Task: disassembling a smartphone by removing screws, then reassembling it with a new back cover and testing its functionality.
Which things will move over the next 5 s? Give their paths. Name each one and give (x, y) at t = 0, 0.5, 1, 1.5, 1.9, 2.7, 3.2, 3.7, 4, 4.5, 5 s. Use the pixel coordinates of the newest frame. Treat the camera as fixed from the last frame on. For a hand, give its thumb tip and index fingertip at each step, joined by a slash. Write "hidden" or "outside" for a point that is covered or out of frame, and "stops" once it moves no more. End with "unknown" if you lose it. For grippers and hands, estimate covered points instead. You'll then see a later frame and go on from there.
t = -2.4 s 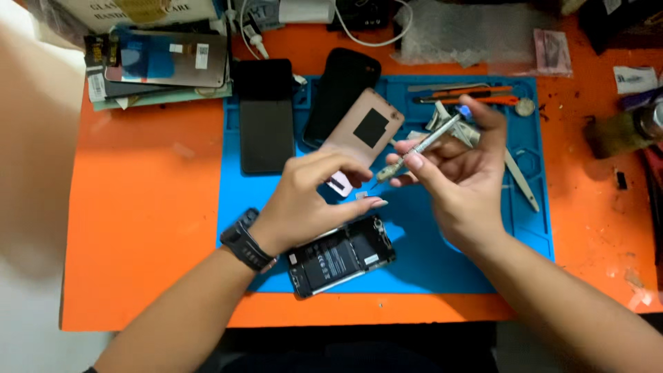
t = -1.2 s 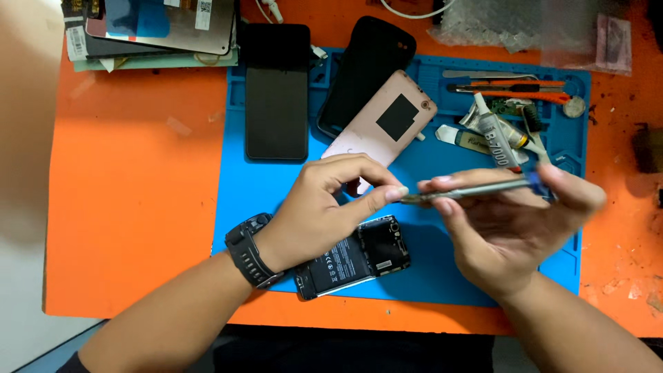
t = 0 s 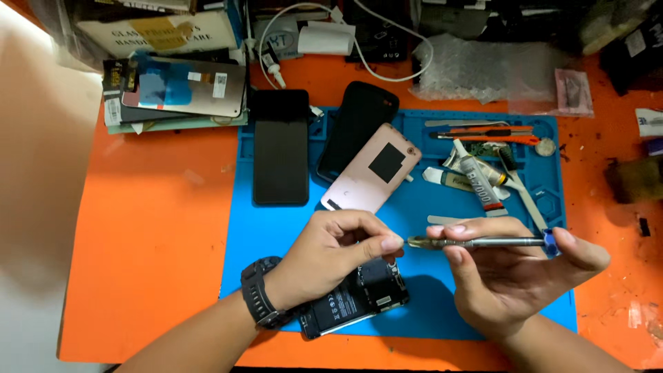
silver screwdriver with blue cap: (482, 242) (493, 265) (443, 278) (436, 302) (432, 334) (435, 316) (425, 331) (423, 321) (420, 322) (420, 316) (411, 324)
smartphone with printed screen protector: (352, 297) (353, 298) (353, 295) (353, 293) (352, 292) (354, 292) (354, 292) (354, 291) (354, 292) (354, 290) (365, 291)
left hand: (396, 244)/(401, 245) (378, 302)/(384, 258) (380, 308)/(368, 270) (360, 324)/(360, 257) (362, 317)/(372, 237) (363, 322)/(363, 260) (363, 324)/(357, 263) (362, 322)/(357, 260) (365, 321)/(358, 262) (366, 318)/(358, 261) (363, 327)/(351, 274)
right hand: (453, 248)/(552, 233) (473, 271)/(565, 254) (428, 289)/(480, 279) (416, 306)/(479, 307) (420, 350)/(449, 346) (414, 323)/(469, 323) (410, 336)/(432, 334) (420, 327)/(460, 337) (409, 327)/(440, 331) (401, 314)/(451, 327) (393, 322)/(412, 332)

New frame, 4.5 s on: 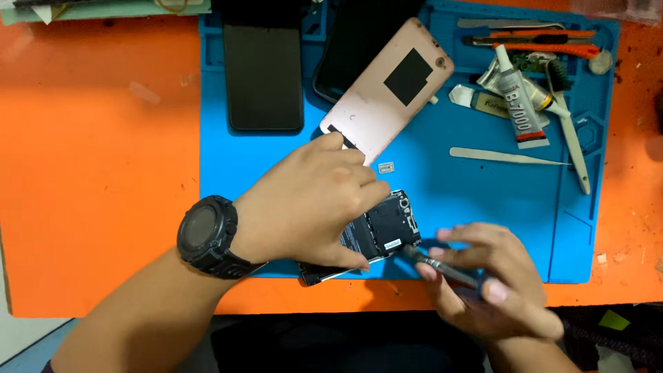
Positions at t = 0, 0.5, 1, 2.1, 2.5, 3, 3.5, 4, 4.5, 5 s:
silver screwdriver with blue cap: (448, 270) (435, 279) (496, 194) (488, 200) stops
smartphone with printed screen protector: (357, 236) (369, 237) (369, 248) (323, 81) (399, 124) (403, 141) (429, 88) (415, 84) (423, 82) (453, 34)
pink phone back cover: (387, 91) (387, 91) (387, 91) (411, 145) (420, 162) (415, 180) (429, 111) (416, 86) (424, 82) (454, 34)
left hand: (371, 266)/(363, 204) (367, 274)/(354, 218) (373, 280)/(371, 243) (327, 91)/(320, 30) (390, 151)/(426, 124) (408, 158)/(452, 115) (363, 123)/(384, 95) (338, 99)/(364, 74) (313, 75)/(375, 62) (380, 111)/(399, 76)
right hand: (415, 263)/(491, 286) (406, 273)/(440, 291) (487, 196)/(482, 170) (481, 104)/(507, 58) (457, 113)/(495, 79) (429, 109)/(470, 47) (515, 71)/(498, 85) (513, 67)/(472, 112) (503, 80)/(460, 101) (419, 133)/(411, 151)

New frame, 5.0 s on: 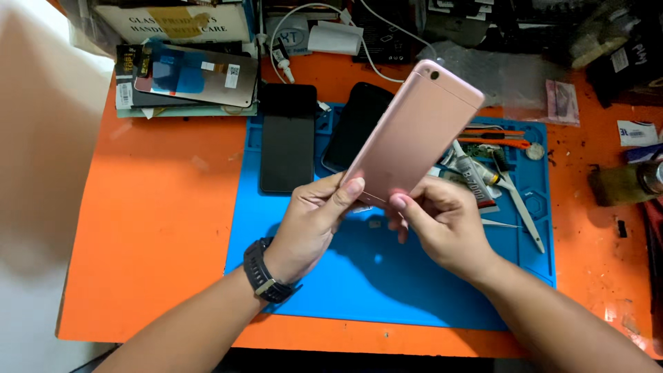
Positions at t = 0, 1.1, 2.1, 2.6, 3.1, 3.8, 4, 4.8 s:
smartphone with printed screen protector: (411, 137) (366, 203) (372, 207) (347, 239) (348, 245) (367, 219) (389, 211) (388, 218)
pink phone back cover: (411, 137) (366, 207) (371, 216) (345, 254) (347, 259) (366, 224) (389, 211) (388, 215)
left hand: (365, 182)/(379, 160) (345, 194)/(351, 165) (313, 188)/(331, 188) (274, 203)/(307, 224) (277, 208)/(310, 228) (320, 194)/(335, 212) (378, 255)/(350, 142) (371, 226)/(376, 204)
right hand: (396, 198)/(391, 210) (399, 208)/(377, 205) (432, 213)/(399, 204) (403, 284)/(386, 253) (402, 294)/(384, 257) (395, 229)/(384, 216) (413, 183)/(412, 159) (413, 224)/(408, 208)

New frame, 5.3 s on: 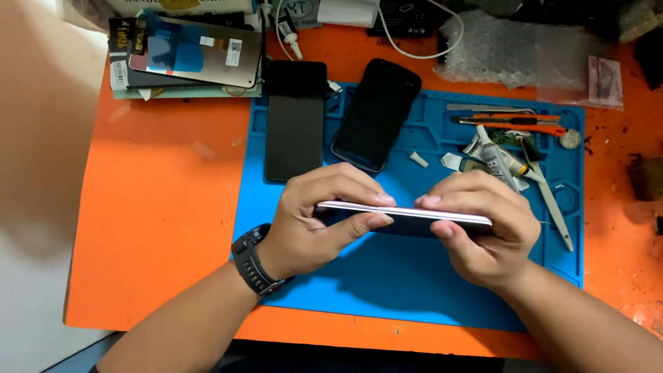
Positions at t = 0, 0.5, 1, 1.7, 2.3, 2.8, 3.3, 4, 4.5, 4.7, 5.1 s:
smartphone with printed screen protector: (404, 220) (403, 197) (421, 175) (386, 177) (392, 236) (383, 178) (401, 228) (315, 157) (327, 174) (335, 170) (382, 197)
pink phone back cover: (404, 211) (405, 181) (418, 150) (392, 153) (393, 213) (364, 133) (409, 189) (348, 156) (358, 174) (372, 164) (378, 189)
larger SIM tray: hidden hidden hidden hidden hidden hidden hidden (371, 199) (373, 204) (409, 179) (442, 165)
left hand: (384, 222)/(388, 203) (343, 182)/(362, 170) (340, 169)/(362, 155) (314, 164)/(341, 129) (371, 272)/(393, 235) (365, 193)/(374, 174) (399, 228)/(400, 222) (308, 141)/(321, 120) (329, 166)/(342, 141) (348, 170)/(341, 130) (378, 216)/(376, 142)
right hand: (438, 221)/(430, 204) (473, 205)/(448, 160) (496, 194)/(467, 171) (420, 198)/(432, 193) (388, 233)/(378, 193) (409, 221)/(406, 195) (440, 199)/(420, 180) (380, 205)/(378, 185) (385, 215)/(385, 206) (423, 190)/(421, 173) (461, 164)/(459, 164)

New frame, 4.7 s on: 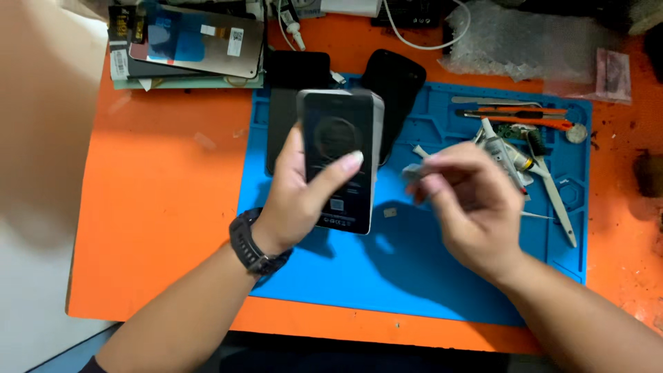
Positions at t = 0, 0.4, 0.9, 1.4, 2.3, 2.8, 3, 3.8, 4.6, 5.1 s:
smartphone with printed screen protector: (340, 162) (386, 190) (368, 192) (343, 161) (338, 160) (319, 147) (318, 146) (335, 159) (326, 155) (318, 152)
pink phone back cover: (377, 155) (383, 182) (365, 184) (374, 158) (371, 157) (348, 143) (348, 143) (368, 156) (355, 149) (350, 147)
larger SIM tray: (415, 171) (449, 158) (402, 193) (410, 182) (389, 192) hidden hidden hidden hidden hidden
small SIM tray: (390, 212) (390, 212) (390, 212) (390, 212) (390, 212) (390, 212) (385, 211) (393, 204) (387, 200) (381, 193)
left hand: (353, 161)/(346, 121) (382, 208)/(382, 134) (387, 210)/(368, 151) (336, 138)/(339, 105) (332, 137)/(332, 107) (304, 124)/(308, 94) (305, 126)/(305, 95) (329, 139)/(329, 108) (313, 134)/(313, 102) (307, 132)/(303, 106)
right hand: (429, 183)/(427, 166) (469, 157)/(466, 157) (413, 201)/(415, 199) (427, 183)/(431, 175) (391, 211)/(397, 195) (394, 225)/(388, 195) (389, 217)/(396, 207) (398, 208)/(397, 200) (391, 215)/(392, 197) (390, 219)/(386, 185)

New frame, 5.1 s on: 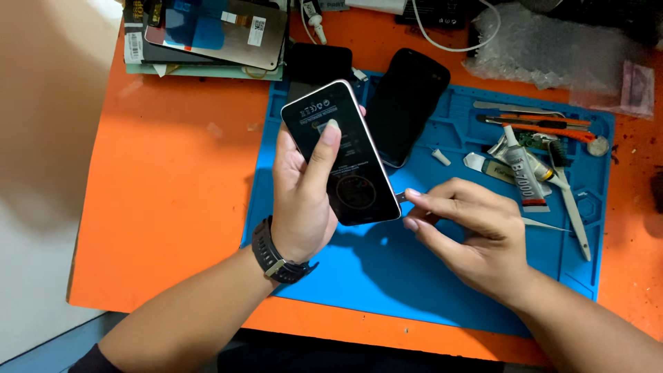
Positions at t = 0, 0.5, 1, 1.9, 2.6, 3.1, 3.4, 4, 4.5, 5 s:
smartphone with printed screen protector: (341, 153) (354, 158) (397, 182) (403, 175) (461, 156) (450, 159) (461, 147) (508, 118) (492, 124) (451, 147)
pink phone back cover: (374, 149) (388, 150) (397, 177) (403, 175) (460, 173) (475, 180) (486, 174) (532, 147) (475, 97) (428, 119)
black phone case: (405, 106) (405, 106) (405, 106) (405, 106) (405, 106) (405, 106) (405, 106) (413, 153) (400, 167) (419, 140)
left hand: (332, 132)/(327, 104) (335, 139)/(330, 101) (367, 177)/(359, 153) (359, 177)/(356, 184) (380, 174)/(381, 158) (402, 217)/(430, 198) (420, 233)/(427, 163) (365, 151)/(378, 104) (374, 156)/(386, 119) (399, 161)/(415, 149)
right hand: (409, 225)/(409, 190) (385, 252)/(388, 191) (463, 198)/(468, 174) (462, 183)/(526, 139) (504, 171)/(511, 145) (481, 168)/(449, 153) (475, 160)/(469, 135) (501, 139)/(506, 120) (469, 153)/(575, 92) (438, 181)/(516, 107)

